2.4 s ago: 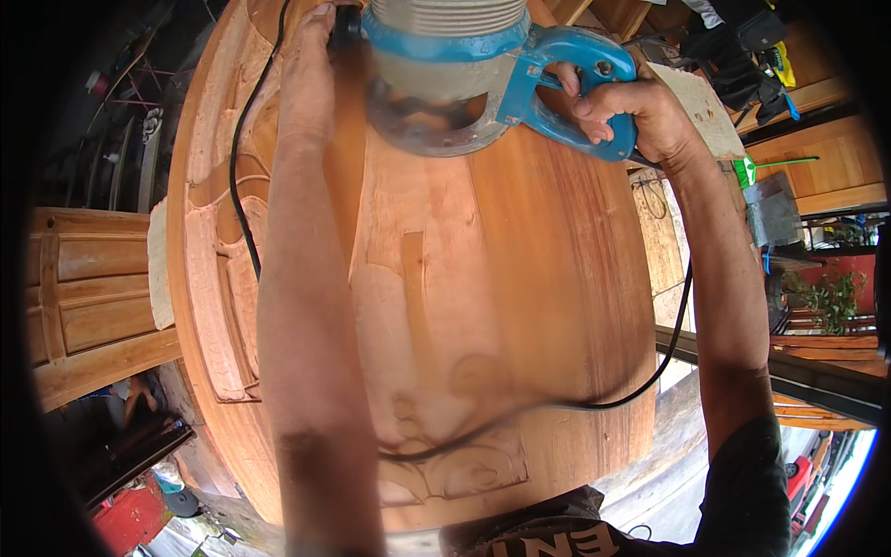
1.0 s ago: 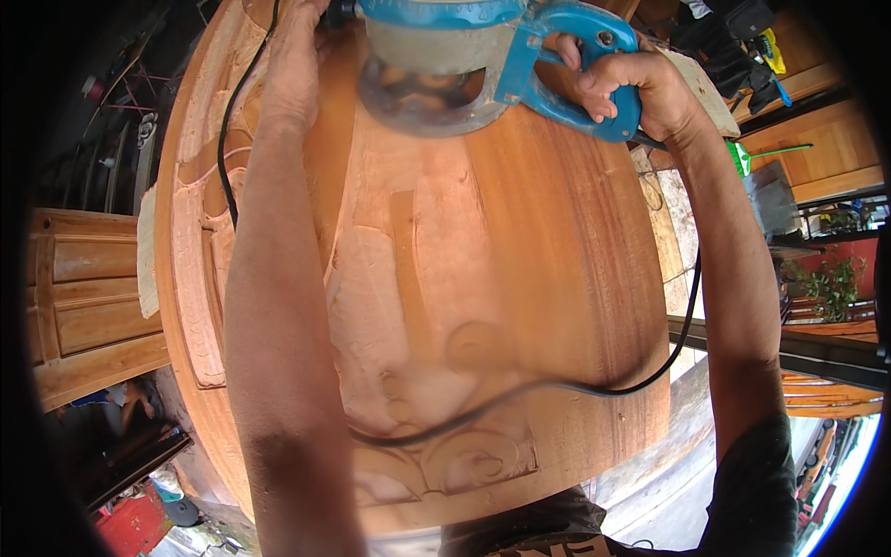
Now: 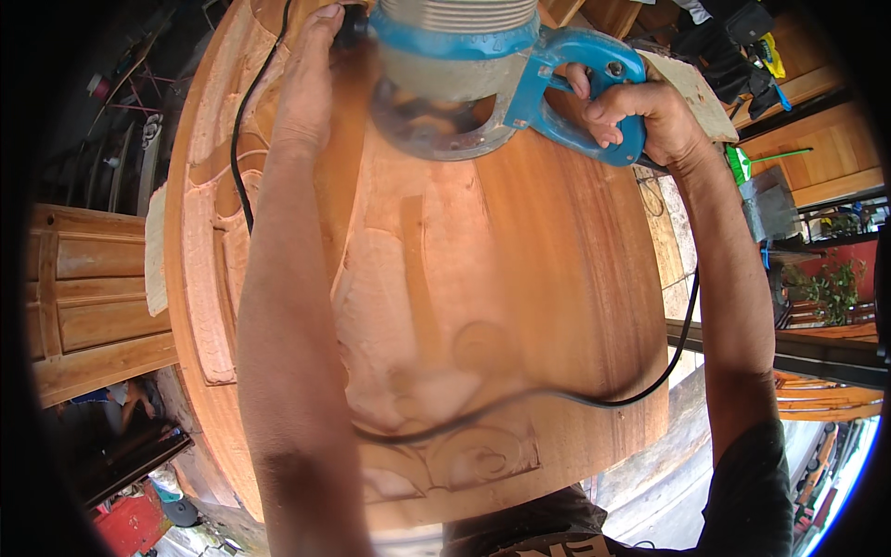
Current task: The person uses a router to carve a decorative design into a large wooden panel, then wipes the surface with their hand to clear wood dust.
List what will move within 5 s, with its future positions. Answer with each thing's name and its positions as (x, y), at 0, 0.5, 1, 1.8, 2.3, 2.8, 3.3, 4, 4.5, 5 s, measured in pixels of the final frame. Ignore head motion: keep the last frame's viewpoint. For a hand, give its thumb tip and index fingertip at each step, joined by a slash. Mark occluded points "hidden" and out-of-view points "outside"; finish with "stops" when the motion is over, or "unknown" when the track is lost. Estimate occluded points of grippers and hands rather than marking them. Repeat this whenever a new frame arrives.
blue and gray corded wood router: (454, 74) (458, 82) (463, 77) (454, 70) (456, 67) (448, 73) (445, 67) (441, 64) (443, 59) (472, 142)
left hand: (324, 18)/(329, 13) (328, 22)/(338, 14) (334, 18)/(351, 13) (334, 11)/(346, 8) (329, 11)/(344, 6) (326, 15)/(341, 8) (326, 11)/(339, 8) (324, 7)/(339, 3) (333, 6)/(353, 12) (334, 63)/(360, 54)
right hand: (595, 110)/(585, 100) (595, 118)/(584, 106) (601, 116)/(591, 105) (587, 105)/(574, 92) (588, 103)/(578, 88) (578, 104)/(568, 93) (577, 96)/(568, 87) (574, 95)/(568, 87) (573, 87)/(567, 81) (602, 189)/(594, 176)

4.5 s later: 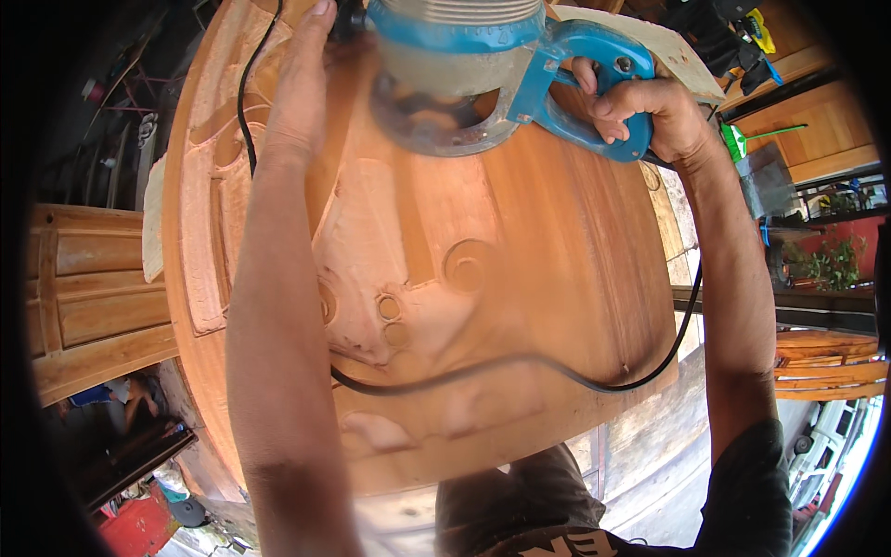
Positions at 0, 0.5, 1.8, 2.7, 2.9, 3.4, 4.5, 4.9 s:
blue and gray corded wood router: (454, 70) (490, 167) (482, 273) (503, 310) (505, 320) (509, 341) (514, 400) (518, 423)
left hand: (323, 9)/(345, 13) (328, 78)/(357, 63) (308, 187)/(342, 140) (325, 235)/(352, 161) (327, 243)/(348, 166) (324, 262)/(320, 173) (341, 352)/(346, 240) (353, 387)/(372, 274)
right hand: (602, 108)/(593, 99) (629, 223)/(620, 206) (623, 330)/(617, 306) (638, 368)/(631, 346) (640, 379)/(633, 358) (642, 394)/(636, 376) (634, 441)/(629, 422) (635, 456)/(632, 437)

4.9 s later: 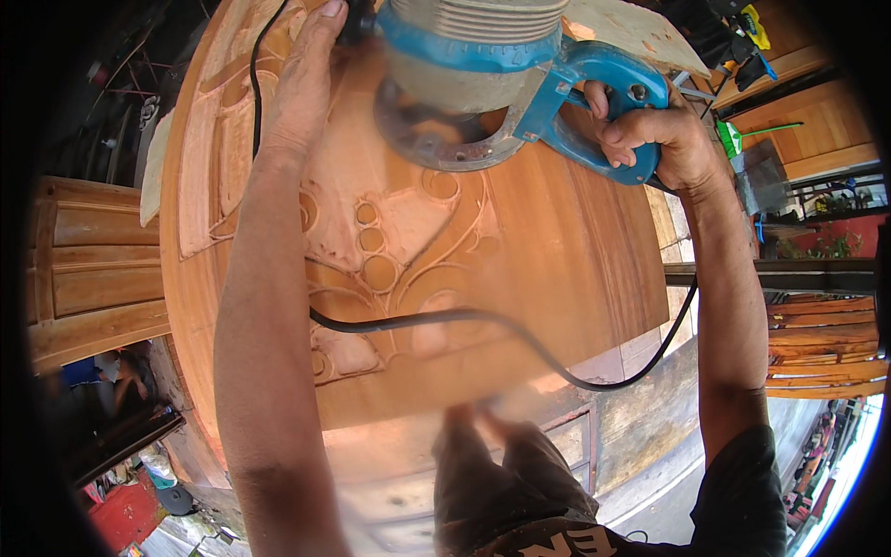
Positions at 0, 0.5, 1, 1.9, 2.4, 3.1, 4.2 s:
blue and gray corded wood router: (464, 84) (466, 108) (456, 123) (479, 151) (484, 168) (486, 163) (505, 196)
left hand: (330, 8)/(358, 11) (329, 28)/(357, 37) (318, 42)/(358, 47) (339, 60)/(364, 54) (340, 70)/(364, 53) (330, 66)/(365, 75) (349, 97)/(360, 83)
right hand: (617, 138)/(603, 122) (618, 163)/(603, 145) (609, 176)/(598, 158) (624, 209)/(612, 193) (628, 233)/(619, 205) (641, 235)/(628, 214) (639, 261)/(628, 238)

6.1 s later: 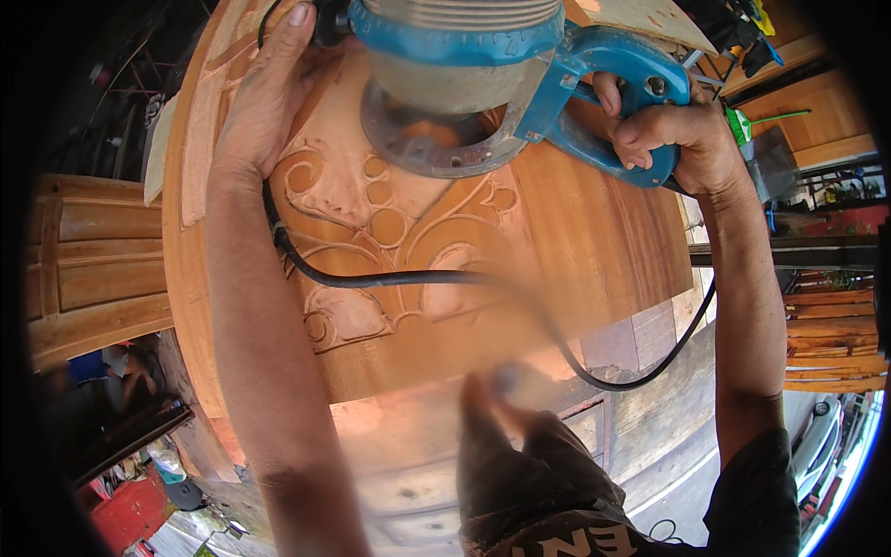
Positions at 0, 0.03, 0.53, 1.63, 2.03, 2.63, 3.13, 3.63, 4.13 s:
blue and gray corded wood router: (454, 81) (453, 80) (438, 80) (424, 90) (416, 98) (402, 111) (405, 125) (371, 144) (328, 138)
left hand: (298, 10)/(327, 11) (296, 10)/(323, 13) (281, 16)/(306, 16) (265, 29)/(295, 28) (258, 36)/(290, 27) (247, 57)/(274, 44) (246, 68)/(270, 49) (210, 95)/(260, 68) (191, 97)/(249, 76)
right hand: (624, 133)/(613, 117) (624, 132)/(613, 115) (611, 130)/(598, 112) (604, 130)/(590, 113) (602, 138)/(587, 111) (588, 143)/(573, 125) (586, 153)/(570, 136) (575, 189)/(559, 167) (506, 196)/(491, 160)

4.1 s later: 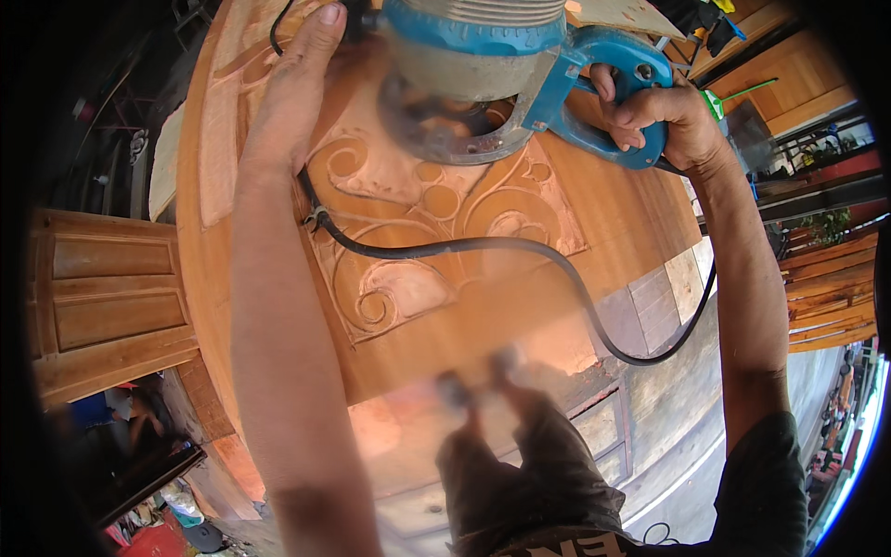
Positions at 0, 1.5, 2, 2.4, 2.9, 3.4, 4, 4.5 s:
blue and gray corded wood router: (469, 72) (439, 47) (425, 38) (426, 30) (419, 22) (419, 14) (406, 6) (402, 2)
left hand: (330, 12)/(337, 35) outside/(335, 7) outside outside outside outside outside outside
right hand: (623, 116)/(604, 97) (585, 85)/(574, 70) (565, 70)/(555, 57) (563, 61)/(551, 49) (553, 49)/(540, 38) (550, 37)/(536, 27) (533, 25)/(519, 14) (523, 17)/(511, 7)

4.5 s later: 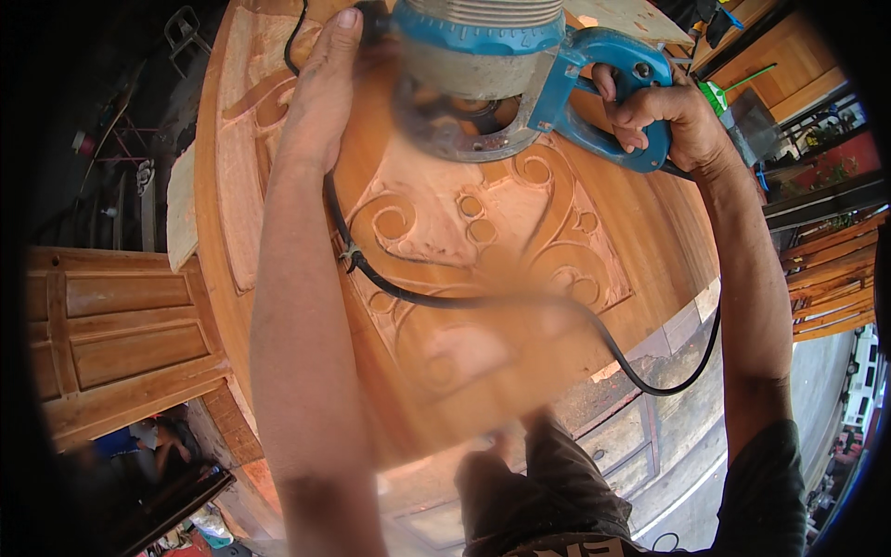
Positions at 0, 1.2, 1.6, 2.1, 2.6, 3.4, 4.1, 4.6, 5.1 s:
blue and gray corded wood router: (476, 74) (445, 84) (446, 73) (450, 61) (456, 44) (449, 20) (443, 20) (436, 26) (432, 27)
left hand: (353, 12)/(358, 22) (338, 32)/(369, 28) (337, 25)/(354, 28) (348, 17)/(358, 24) (352, 1)/(368, 8) outside outside outside outside
right hand: (624, 117)/(607, 98) (584, 117)/(572, 103) (582, 104)/(568, 92) (585, 92)/(575, 78) (590, 71)/(578, 60) (603, 52)/(586, 40) (587, 48)/(569, 37) (570, 47)/(556, 37) (561, 47)/(548, 37)

